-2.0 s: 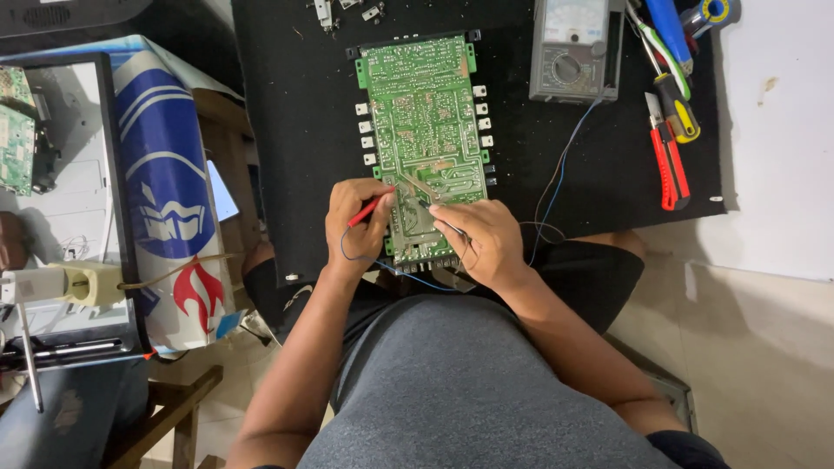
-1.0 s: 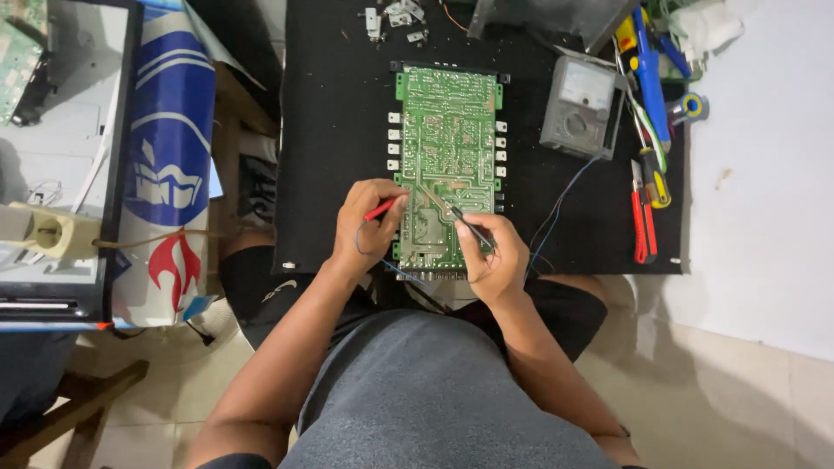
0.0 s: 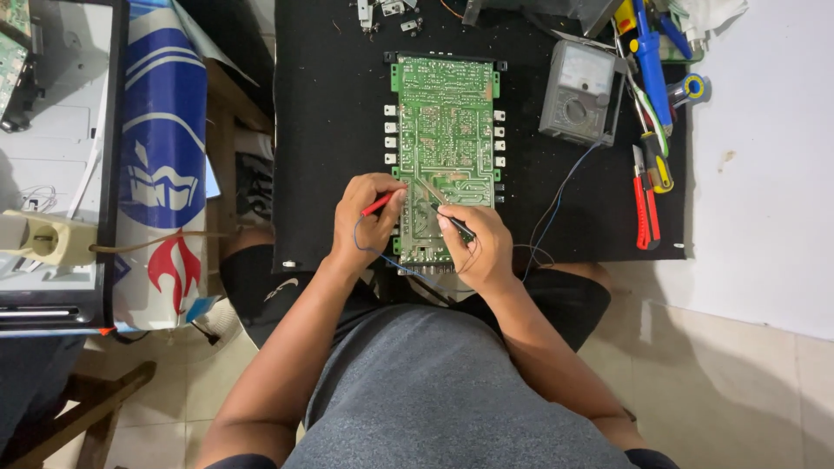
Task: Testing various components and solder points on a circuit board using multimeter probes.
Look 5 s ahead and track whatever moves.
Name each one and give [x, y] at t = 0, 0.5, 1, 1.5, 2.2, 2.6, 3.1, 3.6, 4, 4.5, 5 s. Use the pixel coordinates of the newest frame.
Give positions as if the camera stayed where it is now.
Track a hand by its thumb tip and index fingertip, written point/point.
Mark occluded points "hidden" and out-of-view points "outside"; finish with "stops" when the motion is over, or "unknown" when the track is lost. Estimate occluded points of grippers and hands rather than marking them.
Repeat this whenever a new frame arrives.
red multimeter probe: [380, 202] [381, 203] [382, 202] [380, 200] [381, 199] [378, 199] [376, 201] [375, 196] [376, 193] [374, 193] [367, 190]

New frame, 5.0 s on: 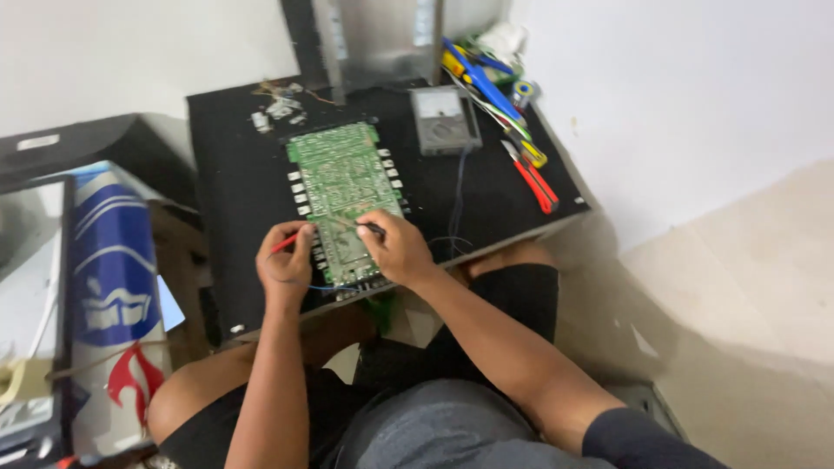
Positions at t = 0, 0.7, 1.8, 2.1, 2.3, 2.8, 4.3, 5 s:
right hand: [359, 229]/[359, 224] [360, 230]/[359, 222] [351, 221]/[347, 218] [357, 224]/[355, 223] [356, 224]/[354, 222] [356, 214]/[351, 209] [349, 220]/[349, 219] [350, 220]/[348, 220]

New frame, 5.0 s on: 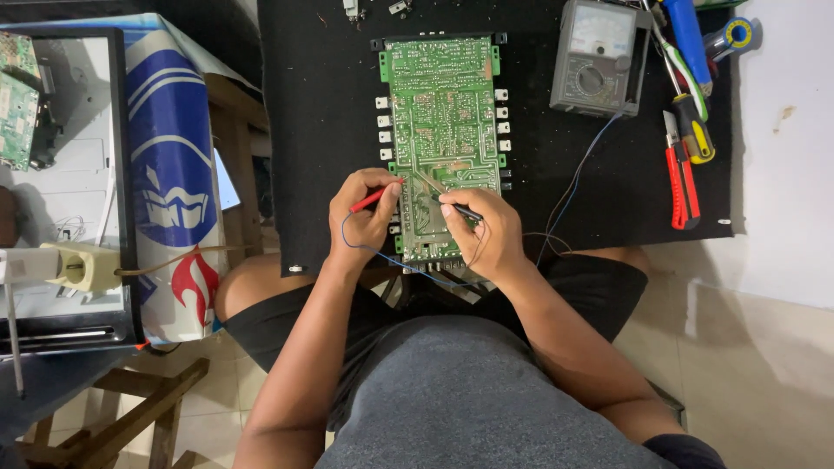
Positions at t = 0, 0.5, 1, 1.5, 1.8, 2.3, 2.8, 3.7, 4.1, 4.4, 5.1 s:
black multimeter probe: [461, 210] [462, 210] [464, 213] [483, 211] [482, 216] [468, 218] [478, 214] [464, 212] stops
left hand: [399, 185]/[395, 181] [398, 184]/[395, 179] [403, 186]/[400, 183] [400, 185]/[397, 182] [400, 186]/[397, 180] [399, 187]/[396, 182] [407, 191]/[403, 184] [411, 192]/[408, 188] stops
right hand: [441, 202]/[439, 201] [443, 204]/[439, 200] [448, 207]/[445, 202] [460, 203]/[459, 198] [461, 208]/[460, 205] [449, 211]/[447, 207] [457, 205]/[452, 199] stops

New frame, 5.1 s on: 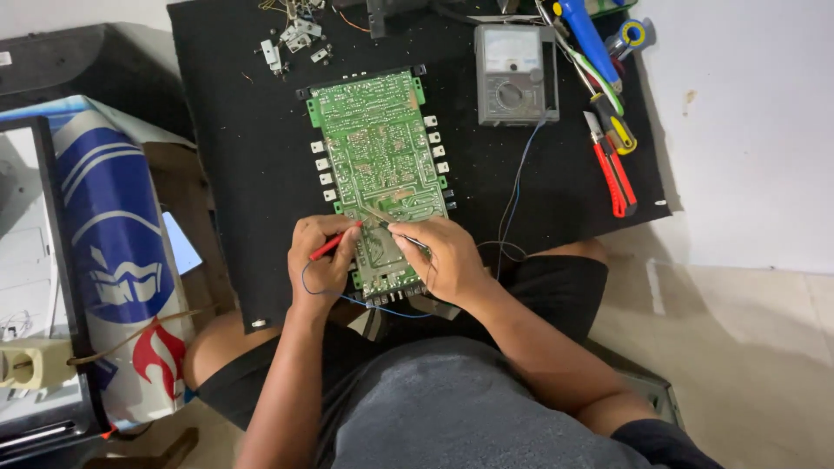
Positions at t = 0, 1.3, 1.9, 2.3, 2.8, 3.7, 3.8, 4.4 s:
left hand: [359, 229]/[355, 226] [346, 223]/[342, 220] [344, 222]/[340, 219] [344, 222]/[340, 219] [345, 224]/[339, 223] stops

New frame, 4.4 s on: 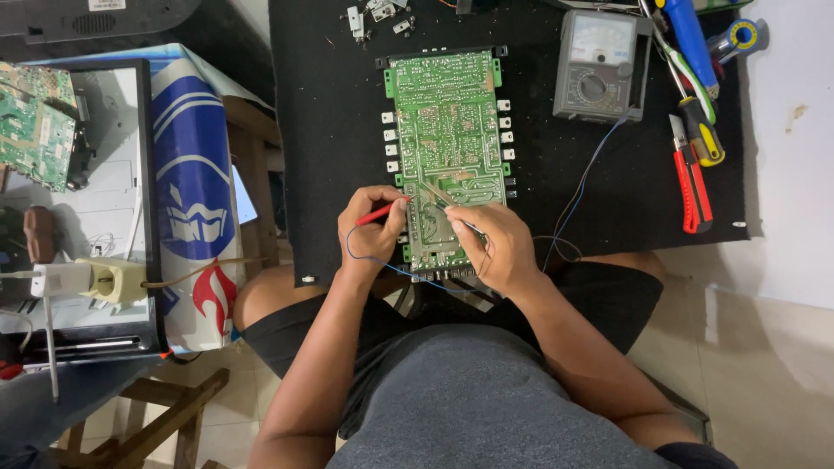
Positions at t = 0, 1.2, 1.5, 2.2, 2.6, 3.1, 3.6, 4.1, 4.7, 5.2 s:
black multimeter probe: [464, 221] [448, 217] [449, 217] [450, 218] [447, 218] [472, 220] [467, 229] [467, 229] [467, 227] [470, 222]

